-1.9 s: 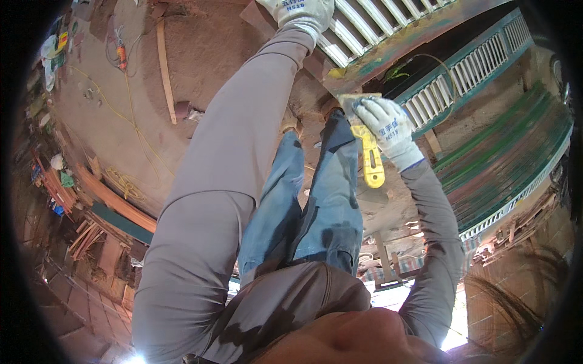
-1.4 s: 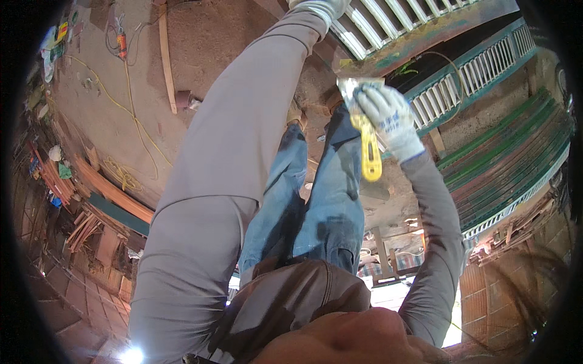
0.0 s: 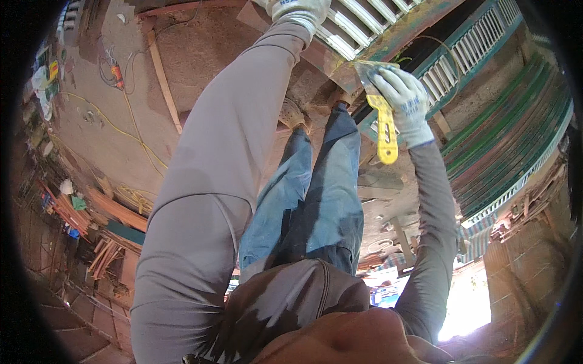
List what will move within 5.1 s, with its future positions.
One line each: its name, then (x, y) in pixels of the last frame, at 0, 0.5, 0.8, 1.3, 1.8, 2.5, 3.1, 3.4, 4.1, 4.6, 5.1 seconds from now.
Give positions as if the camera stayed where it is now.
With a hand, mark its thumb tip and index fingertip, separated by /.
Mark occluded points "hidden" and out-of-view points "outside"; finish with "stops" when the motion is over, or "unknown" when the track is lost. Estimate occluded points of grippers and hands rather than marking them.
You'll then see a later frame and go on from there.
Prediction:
yellow-handled putty knife: (383, 111) (353, 115) (369, 145) (352, 152) (321, 144) (370, 86) (254, 101) (304, 126) (294, 134) (344, 105) hidden
right hand: (378, 98)/(375, 82) (360, 108)/(349, 94) (371, 131)/(361, 119) (358, 138)/(353, 124) (334, 131)/(335, 115) (374, 81)/(385, 66) (271, 95)/(286, 81) (296, 106)/(308, 102) (285, 107)/(297, 111) (336, 71)/(352, 79) unknown

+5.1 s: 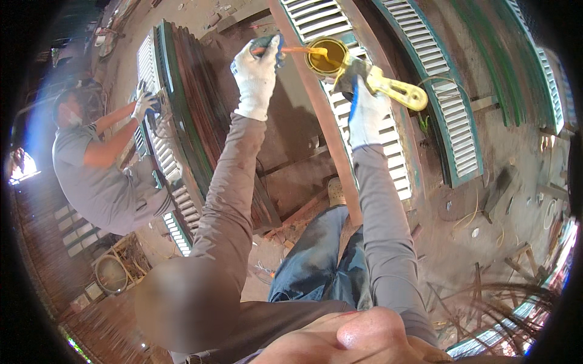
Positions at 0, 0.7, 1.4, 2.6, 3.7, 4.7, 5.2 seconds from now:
yellow-handled putty knife: (378, 83) (364, 82) (418, 238) (387, 220) (348, 245) (376, 252) (351, 242)
orange stirring stick: (290, 50) (307, 58) hidden hidden hidden hidden hidden
left hand: (277, 39)/(277, 43) (303, 57)/(297, 52) (319, 204)/(301, 193) (328, 275)/(313, 259) stops
right hand: (359, 79)/(369, 73) (346, 78)/(347, 72) (416, 233)/(416, 224) (389, 218)/(392, 206) (351, 238)/(354, 229) (374, 239)/(374, 228) (354, 238)/(354, 226)

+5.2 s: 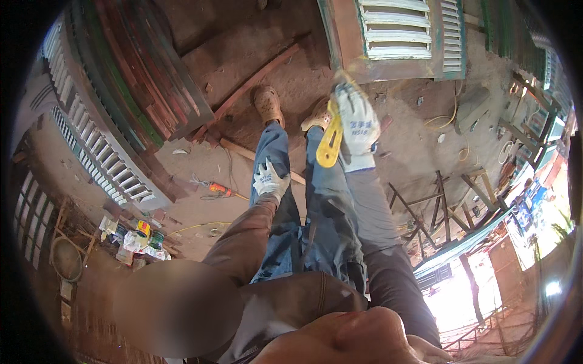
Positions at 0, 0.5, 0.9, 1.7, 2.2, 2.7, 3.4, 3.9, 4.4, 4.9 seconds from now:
yellow-handled putty knife: (335, 118) (364, 96) (337, 85) (311, 79) (313, 110) (311, 31) (271, 25) (284, 15) (309, 39) hidden
left hand: (288, 176)/(265, 159) (237, 174)/(222, 162) (202, 202)/(186, 192) unknown
right hand: (338, 112)/(341, 92) (367, 88)/(371, 69) (341, 75)/(352, 58) (321, 77)/(331, 60) (317, 108)/(333, 95) (310, 31)/(327, 33) (285, 34)/(302, 33) (296, 21)/(310, 17) (315, 27)/(327, 30) unknown

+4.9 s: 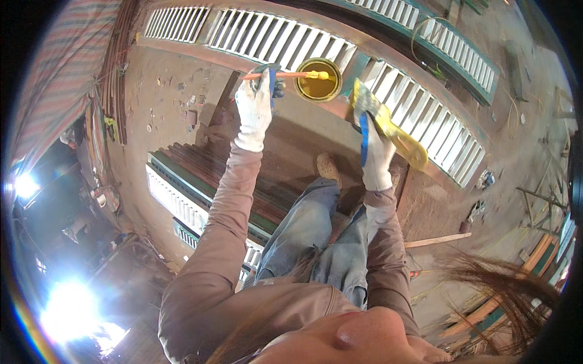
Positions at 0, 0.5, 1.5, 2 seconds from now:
yellow-handled putty knife: (387, 124) (349, 107) (409, 184) (401, 175)
orange stirring stick: (287, 75) (289, 93) stops
left hand: (268, 72)/(273, 69) (284, 97)/(282, 89) (316, 154)/(289, 131) (313, 116)/(319, 113)
right hand: (366, 118)/(371, 109) (325, 96)/(328, 93) (411, 176)/(412, 163) (405, 170)/(409, 158)

